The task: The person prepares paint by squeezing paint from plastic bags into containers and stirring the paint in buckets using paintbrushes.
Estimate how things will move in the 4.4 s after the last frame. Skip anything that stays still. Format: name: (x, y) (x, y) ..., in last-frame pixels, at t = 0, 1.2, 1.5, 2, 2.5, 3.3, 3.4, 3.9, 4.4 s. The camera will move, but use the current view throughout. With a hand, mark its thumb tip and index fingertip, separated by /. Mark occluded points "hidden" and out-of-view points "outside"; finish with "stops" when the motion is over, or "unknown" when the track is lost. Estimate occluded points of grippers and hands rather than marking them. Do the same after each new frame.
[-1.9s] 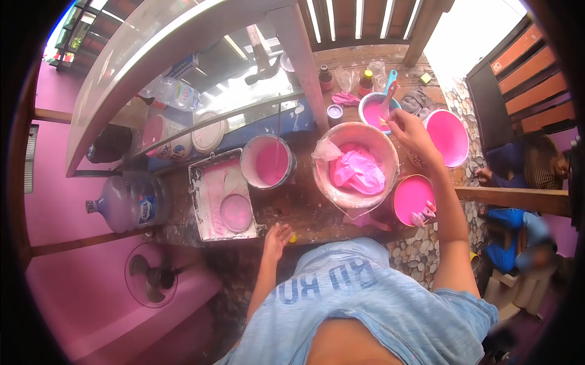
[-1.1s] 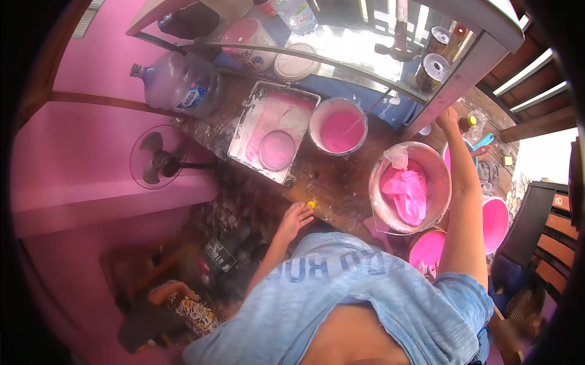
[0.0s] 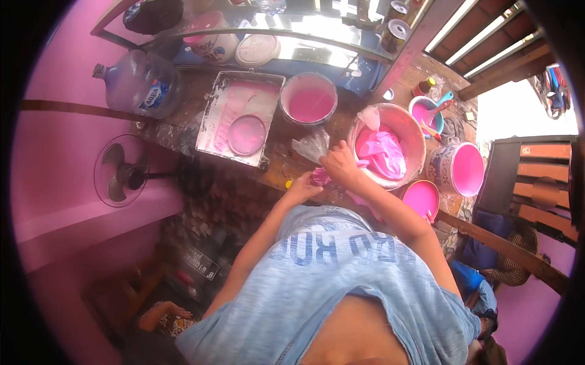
gray-rimmed bucket of pink paint: (309, 99) (309, 99) (309, 99) (309, 99) (309, 99) (308, 99) (311, 99) (303, 111) (301, 110)
long thin paintbrush: (343, 73) (343, 73) (343, 73) (343, 73) (343, 73) (342, 78) (342, 80) (331, 96) (314, 100)
pink paint-smeared plastic bag: (321, 176) (326, 163) stops
left hand: (321, 191)/(317, 175) (280, 150)/(275, 135) (253, 155)/(260, 143) (266, 184)/(273, 180) (252, 185)/(253, 183) (293, 119)/(297, 125) (295, 116)/(298, 123) (285, 134)/(287, 137) (189, 54)/(196, 57)
right hand: (328, 166)/(328, 166) (294, 166)/(268, 150) (315, 164)/(312, 147) (344, 95)/(350, 89) (335, 67)/(339, 71) (338, 71)/(341, 80) (339, 74)/(341, 82) (330, 89)/(328, 97) (303, 99)/(307, 101)

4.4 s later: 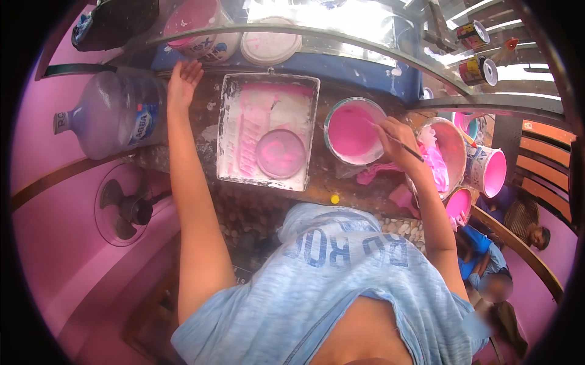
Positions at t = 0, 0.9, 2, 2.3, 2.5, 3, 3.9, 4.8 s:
white labeled tub of pink paint: (201, 30) (200, 29) (219, 41) stops
long thin paintbrush: (391, 137) (384, 160) (390, 164) (383, 161) (398, 153) (388, 149) (400, 148) (395, 157)
left hand: (180, 61)/(189, 62) (185, 40)/(189, 41) (216, 73)/(212, 70) stops
right hand: (376, 133)/(378, 134) (372, 143)/(372, 150) (373, 152)/(375, 158) (372, 146)/(373, 151) (387, 143)/(388, 149) (380, 136)/(382, 141) (386, 139)/(386, 143) (384, 145)/(386, 149)

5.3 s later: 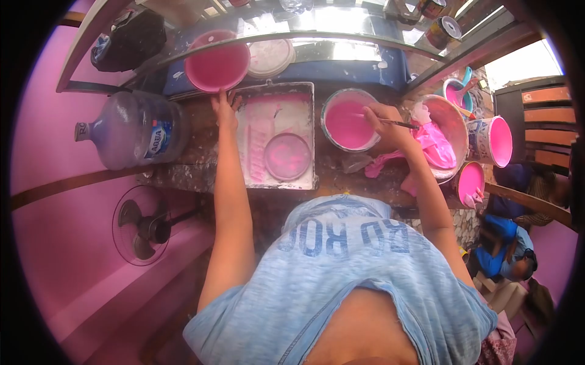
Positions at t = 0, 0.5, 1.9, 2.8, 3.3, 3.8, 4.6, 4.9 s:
long thin paintbrush: (384, 120) (391, 123) (393, 123) (396, 127) (386, 138) (397, 130) (389, 137) (389, 136)
right hand: (368, 111)/(372, 117) (372, 115)/(374, 123) (378, 110)/(382, 119) (381, 117)/(384, 126) (373, 122)/(375, 129) (379, 119)/(381, 127) (377, 124)/(379, 132) (374, 124)/(377, 131)

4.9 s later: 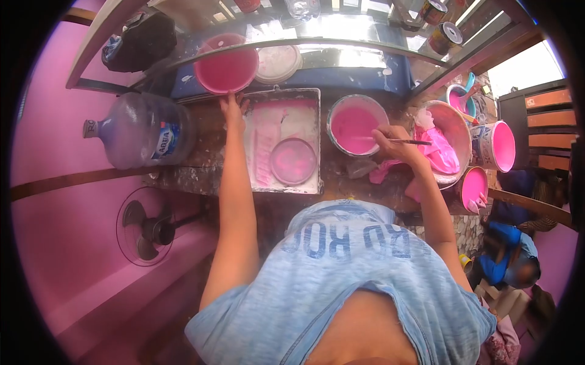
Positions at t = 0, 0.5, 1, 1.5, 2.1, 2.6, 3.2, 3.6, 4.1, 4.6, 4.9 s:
white labeled tub of pink paint: (226, 64) (224, 64) (225, 65) (225, 63) (224, 63) (223, 62) (219, 60) stops
long thin paintbrush: (393, 141) (405, 131) (386, 136) (390, 132) (390, 142) (392, 140) (403, 134) (394, 143) (406, 136) (393, 149) (394, 142)
left hand: (230, 90)/(227, 89) (229, 90)/(225, 89) (229, 90)/(226, 89) (227, 87)/(226, 87) (228, 89)/(224, 91) (227, 88)/(224, 89) (220, 85)/(220, 86) (205, 71)/(210, 74) (198, 64)/(204, 69) (287, 110)/(290, 113) (330, 133)/(330, 131)
right hand: (378, 129)/(381, 136) (390, 124)/(393, 131) (375, 128)/(379, 132) (376, 119)/(380, 127) (377, 131)/(381, 140) (379, 127)/(381, 134) (387, 123)/(389, 130) (379, 132)/(381, 137) (385, 125)/(387, 129) (375, 137)/(380, 142) (380, 128)/(385, 132)

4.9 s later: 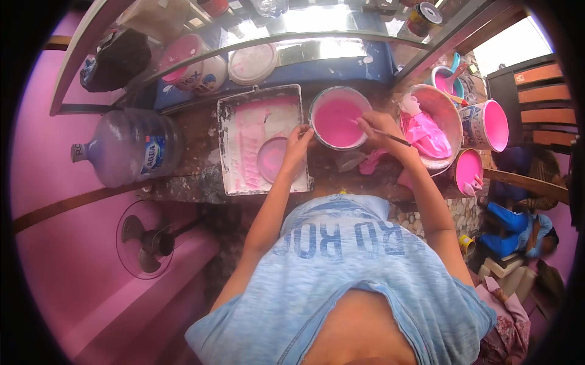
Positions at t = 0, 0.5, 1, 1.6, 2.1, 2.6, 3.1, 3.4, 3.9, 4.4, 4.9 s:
gray-rimmed bucket of pink paint: (340, 118) (354, 120) (359, 124) (359, 125) (357, 124) (356, 124) (357, 124) (336, 112) (330, 114) stops
long thin paintbrush: (379, 132) (388, 153) (407, 148) (400, 151) (391, 162) (395, 158) (397, 150) (382, 144) (377, 148) (375, 149) (371, 147)
left hand: (312, 129)/(312, 127) (331, 124)/(325, 116) (339, 128)/(332, 116) (340, 130)/(332, 118) (336, 129)/(328, 119) (335, 131)/(327, 119) (339, 131)/(330, 117) (312, 118)/(309, 113) (196, 99)/(205, 101) (171, 77)/(179, 80) (178, 91)/(178, 90)
right hand: (362, 119)/(369, 122) (376, 153)/(373, 149) (394, 143)/(392, 140) (388, 140)/(386, 137) (379, 154)/(376, 150) (384, 148)/(380, 147) (384, 143)/(381, 140) (375, 139)/(373, 137) (370, 145)/(369, 137) (368, 144)/(368, 139) (365, 145)/(363, 138)

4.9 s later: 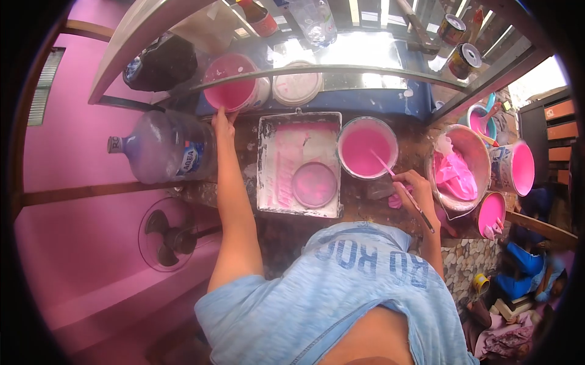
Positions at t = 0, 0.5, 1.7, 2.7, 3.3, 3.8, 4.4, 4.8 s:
white labeled tub of pink paint: (236, 84) (229, 112) (249, 165) (247, 164) stops
long thin paintbrush: (402, 187) (401, 188) (398, 190) (398, 189) (396, 176) (406, 164) stops
left hand: (221, 103)/(222, 102) (211, 130)/(212, 132) (238, 187)/(229, 187) (234, 186)/(225, 186) stops
right hand: (397, 185)/(396, 178) (396, 184)/(396, 178) (392, 184)/(392, 179) (391, 183)/(391, 178) (392, 179)/(392, 173) (395, 160)/(395, 156) (391, 157)/(389, 154) (391, 157)/(390, 155)

